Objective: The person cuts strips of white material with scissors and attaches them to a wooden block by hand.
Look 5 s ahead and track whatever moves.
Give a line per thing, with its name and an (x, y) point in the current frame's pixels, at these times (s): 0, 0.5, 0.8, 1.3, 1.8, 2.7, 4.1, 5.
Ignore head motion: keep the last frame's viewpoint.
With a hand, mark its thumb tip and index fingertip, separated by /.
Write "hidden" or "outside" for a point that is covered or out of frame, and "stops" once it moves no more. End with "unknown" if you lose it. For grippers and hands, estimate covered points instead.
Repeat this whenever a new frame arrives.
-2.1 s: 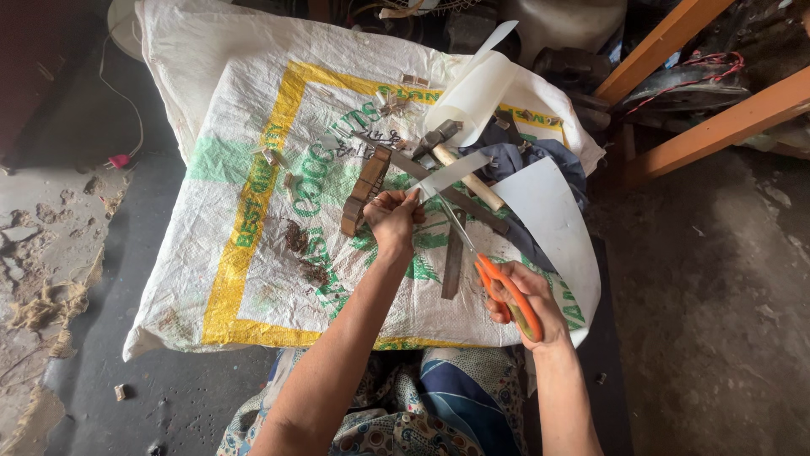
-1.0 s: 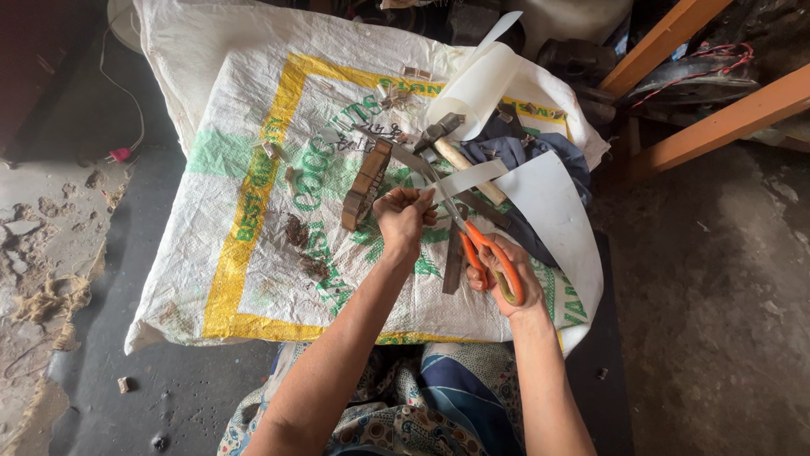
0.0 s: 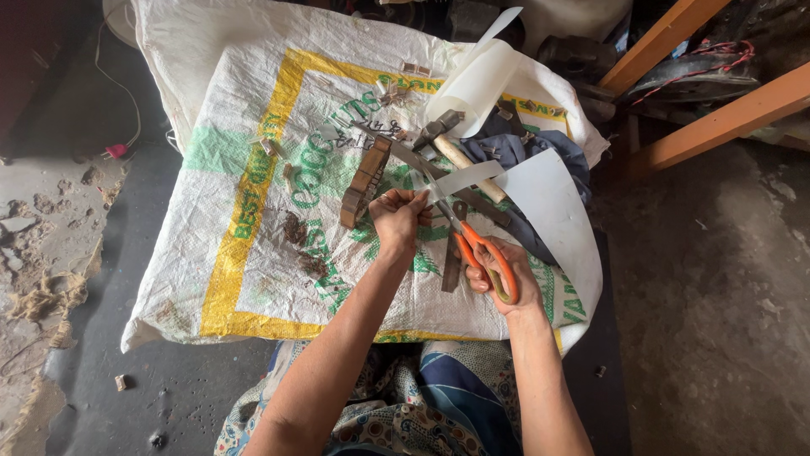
orange-handled scissors: (466, 233) (465, 234) (463, 232) (462, 230) (478, 216) (460, 233) stops
long white plastic strip: (462, 179) (461, 179) (464, 181) (470, 180) (470, 180) (438, 198) (470, 180) (475, 186)
short white plastic piece: hidden hidden hidden (421, 204) (420, 177) stops
left hand: (425, 192)/(422, 199) (424, 192)/(421, 198) (426, 193)/(422, 200) (414, 213)/(416, 206) (405, 237)/(412, 178) (420, 212)/(418, 209) (435, 208)/(433, 210) (427, 199)/(426, 194)
right hand: (482, 249)/(466, 239) (479, 249)/(466, 242) (476, 250)/(466, 241) (473, 249)/(465, 241) (471, 241)/(488, 226) (444, 206)/(443, 191) stops

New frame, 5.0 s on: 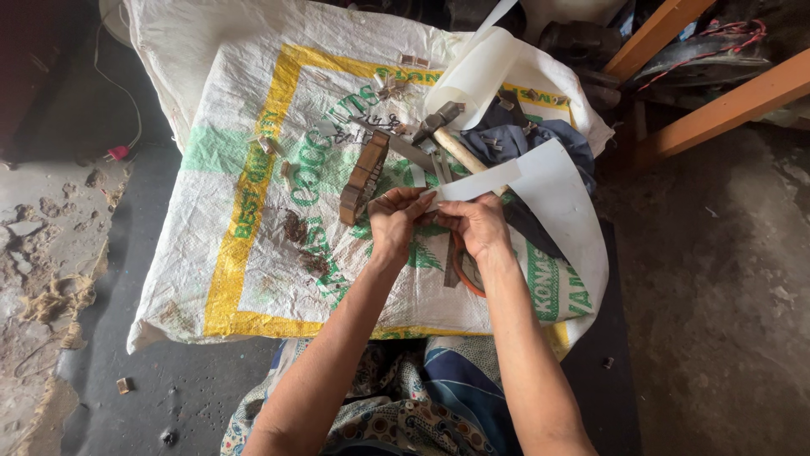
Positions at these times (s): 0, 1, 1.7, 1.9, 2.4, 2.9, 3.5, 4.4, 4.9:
orange-handled scissors: (458, 233) (458, 233) (458, 233) (458, 233) (458, 233) (455, 234) (477, 259) (490, 264) (480, 247)
long white plastic strip: (475, 184) (477, 184) (477, 183) (477, 183) (471, 180) (452, 178) (444, 173) stops
left hand: (426, 197)/(425, 192) (427, 197)/(425, 197) (426, 195)/(424, 198) (426, 196)/(424, 200) (423, 199)/(420, 202) (417, 193)/(414, 201) (413, 187)/(408, 198) stops
right hand: (446, 202)/(449, 190) (446, 197)/(447, 188) (444, 199)/(445, 188) (443, 201)/(444, 190) (436, 205)/(439, 192) (476, 275)/(478, 229) (501, 293)/(489, 254) (525, 288)/(501, 275) (521, 268)/(487, 250)

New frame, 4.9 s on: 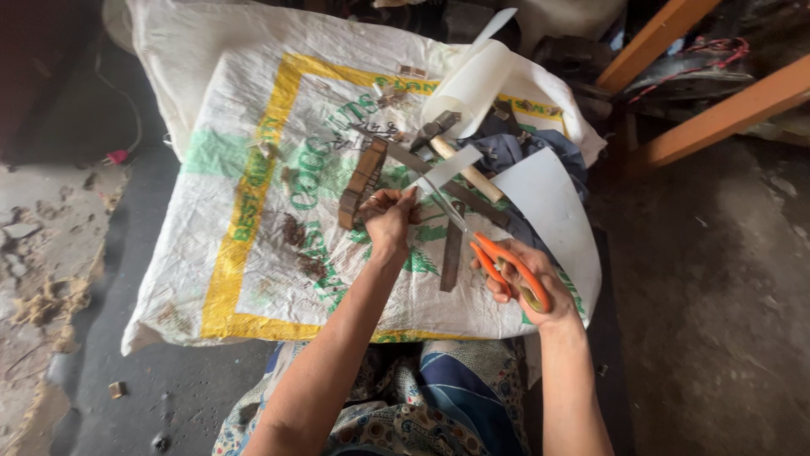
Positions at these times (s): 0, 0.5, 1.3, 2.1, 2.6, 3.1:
orange-handled scissors: (480, 242) (457, 226) stops
right hand: (519, 264)/(485, 248) (483, 237)/(459, 229) (483, 241)/(457, 229) (472, 241)/(458, 231) (467, 241)/(454, 230) (472, 243)/(466, 229)

